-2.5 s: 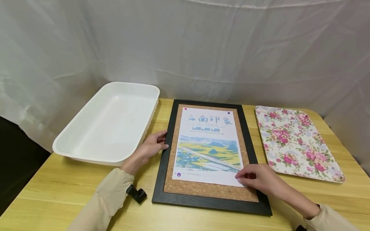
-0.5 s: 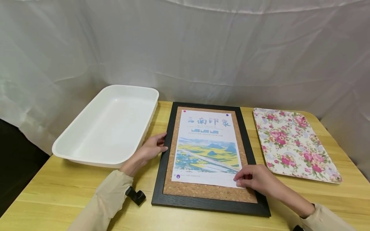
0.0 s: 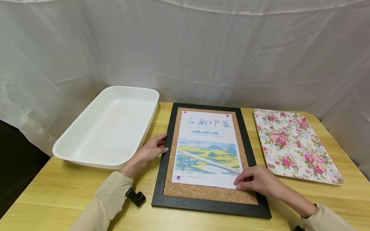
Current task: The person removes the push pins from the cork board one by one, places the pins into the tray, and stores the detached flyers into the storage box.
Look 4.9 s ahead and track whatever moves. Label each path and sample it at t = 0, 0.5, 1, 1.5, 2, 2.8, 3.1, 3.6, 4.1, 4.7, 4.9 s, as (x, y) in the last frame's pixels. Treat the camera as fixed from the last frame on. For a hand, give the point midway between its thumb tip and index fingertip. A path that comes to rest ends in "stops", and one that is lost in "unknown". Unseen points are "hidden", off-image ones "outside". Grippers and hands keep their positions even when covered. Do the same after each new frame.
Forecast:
pink push pin: (237, 184) (237, 179) (238, 174) (240, 158) (245, 139) (250, 122) (256, 117) (264, 114) (264, 119) (265, 124) (265, 124)
right hand: (236, 185) (237, 179) (238, 174) (241, 158) (246, 139) (252, 121) (258, 117) (266, 115) (267, 119) (267, 123) (267, 123)

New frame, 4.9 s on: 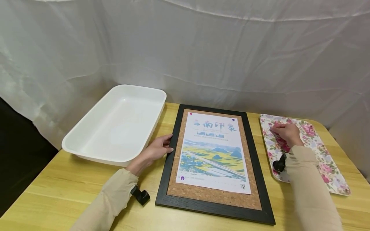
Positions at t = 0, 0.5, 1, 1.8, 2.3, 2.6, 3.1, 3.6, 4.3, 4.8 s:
right hand: (273, 128) (273, 128) (274, 127) (262, 123) (244, 126) (234, 131) (218, 141) (204, 156) (188, 169) (185, 174)

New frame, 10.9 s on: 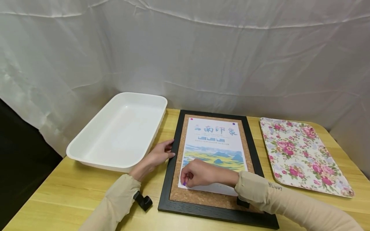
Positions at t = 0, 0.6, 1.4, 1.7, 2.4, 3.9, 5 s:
purple push pin: (184, 184) (185, 184) (184, 184) (185, 182) (204, 159) (247, 128) (271, 128)
right hand: (187, 185) (186, 188) (185, 187) (186, 184) (203, 162) (248, 127) (272, 129)

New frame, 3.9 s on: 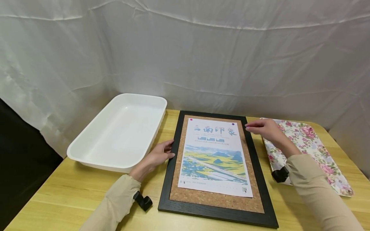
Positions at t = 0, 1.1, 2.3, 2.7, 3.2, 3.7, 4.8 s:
purple push pin: (246, 128) (270, 128) (276, 133) (275, 134) (276, 134) hidden hidden
right hand: (247, 127) (272, 129) (277, 132) (276, 133) (277, 132) (280, 130) (257, 118)

